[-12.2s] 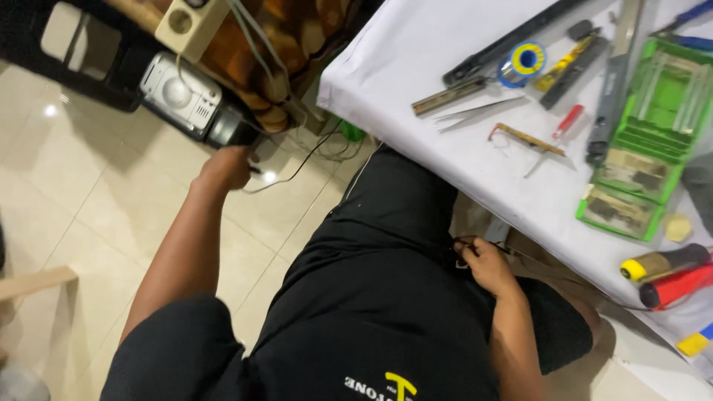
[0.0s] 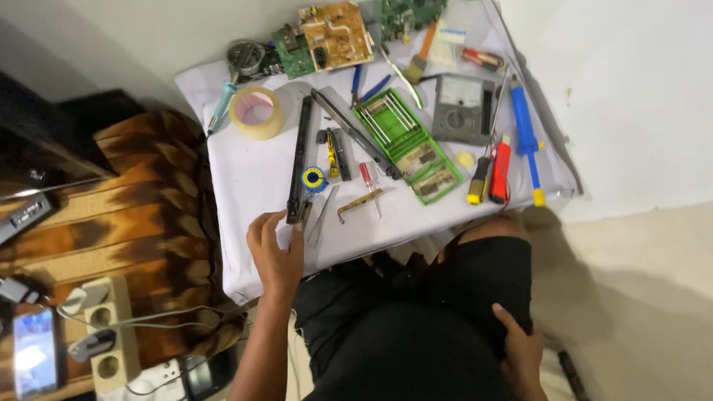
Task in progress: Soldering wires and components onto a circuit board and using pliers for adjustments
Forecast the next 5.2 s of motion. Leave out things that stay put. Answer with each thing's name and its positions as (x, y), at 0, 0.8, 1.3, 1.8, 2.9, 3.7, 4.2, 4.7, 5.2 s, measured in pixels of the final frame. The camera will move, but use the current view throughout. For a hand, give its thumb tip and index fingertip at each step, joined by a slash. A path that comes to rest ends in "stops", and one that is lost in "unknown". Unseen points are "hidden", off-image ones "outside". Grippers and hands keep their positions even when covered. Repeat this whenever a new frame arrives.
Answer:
blue and yellow solder spool: (314, 179) (314, 179) (319, 171) (254, 157) (261, 169) stops
narrow metal heating plate with wires: (304, 215) (304, 215) (304, 215) (304, 215) (297, 222) (442, 221) (463, 228) (454, 228) (422, 223)
left hand: (295, 227)/(285, 214) (301, 224)/(282, 209) (321, 184)/(313, 159) (263, 163)/(244, 144) (294, 247)/(292, 242) (407, 232)/(412, 219) (425, 234)/(432, 227) (420, 235)/(418, 228) (426, 241)/(430, 230)
right hand: (499, 304)/(519, 320) (522, 291)/(516, 292) (510, 286)/(528, 314) (514, 281)/(531, 306) (513, 288)/(529, 316) (470, 246)/(467, 211) (482, 256)/(485, 222) (478, 250)/(481, 226) (466, 247)/(473, 225)

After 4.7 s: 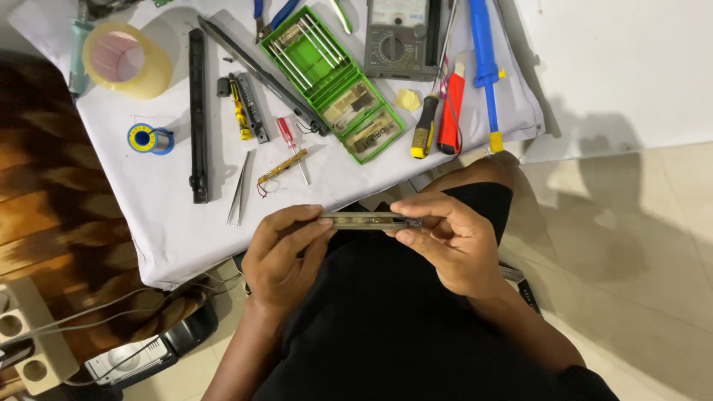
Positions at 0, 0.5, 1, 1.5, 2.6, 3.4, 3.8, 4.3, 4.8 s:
narrow metal heating plate with wires: (362, 221) (331, 212) (331, 214) (340, 212) (335, 218) (352, 223) (355, 223) (335, 230) (330, 228)
left hand: (330, 225)/(324, 218) (348, 223)/(355, 206) (348, 222)/(355, 205) (355, 222)/(364, 203) (351, 227)/(359, 208) (365, 235)/(372, 215) (372, 234)/(380, 217) (355, 240)/(361, 219) (341, 238)/(349, 220)
right hand: (402, 237)/(405, 207) (388, 232)/(395, 206) (390, 228)/(392, 217) (400, 220)/(405, 216) (399, 225)/(396, 225) (404, 238)/(408, 227) (415, 234)/(416, 225) (396, 241)/(395, 229) (382, 240)/(380, 228)

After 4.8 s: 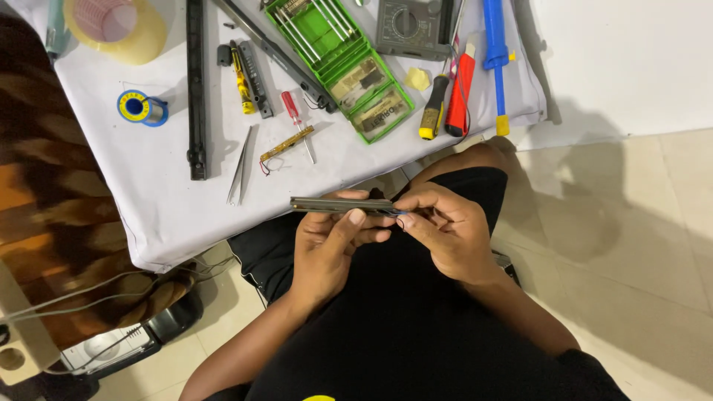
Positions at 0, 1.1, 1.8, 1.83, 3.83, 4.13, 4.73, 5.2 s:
narrow metal heating plate with wires: (342, 206) (361, 209) (366, 235) (367, 235) hidden hidden hidden hidden
left hand: (359, 214)/(366, 196) (379, 216)/(375, 201) (368, 244)/(367, 217) (373, 243)/(372, 217) (362, 172)/(367, 180) (387, 268)/(390, 253) (349, 237)/(350, 232) (325, 223)/(325, 222)
right hand: (401, 217)/(399, 204) (425, 217)/(417, 221) (399, 224)/(400, 223) (398, 224)/(399, 224) unknown

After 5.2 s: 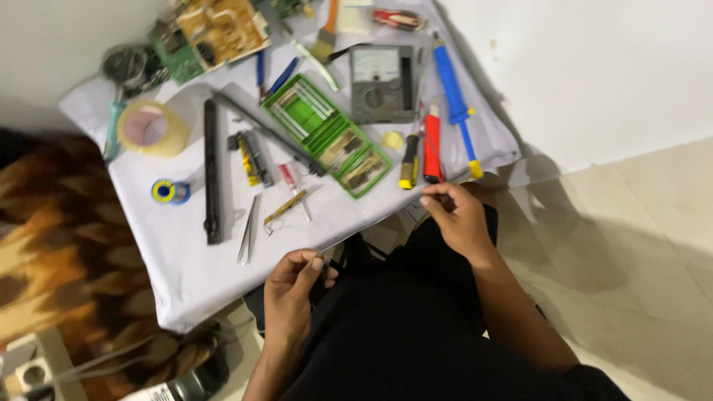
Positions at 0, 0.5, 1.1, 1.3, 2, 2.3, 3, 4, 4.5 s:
blue-handled cutting pliers: (271, 80) (271, 80) (271, 80) (271, 80) (271, 80) (271, 80) (266, 73) (386, 244) (382, 254)
left hand: (319, 260)/(319, 259) (308, 255)/(306, 253) (303, 247)/(300, 244) (302, 246)/(297, 243) (278, 286)/(281, 288) (253, 305)/(257, 307) (280, 291)/(283, 291) (367, 276)/(364, 274) (373, 279)/(370, 273)
right hand: (424, 200)/(425, 194) (427, 203)/(434, 196) (429, 198)/(443, 188) (427, 198)/(441, 187) (285, 99)/(276, 97) (283, 78)/(271, 85) (297, 79)/(274, 82) (377, 271)/(402, 261) (373, 276)/(396, 269)

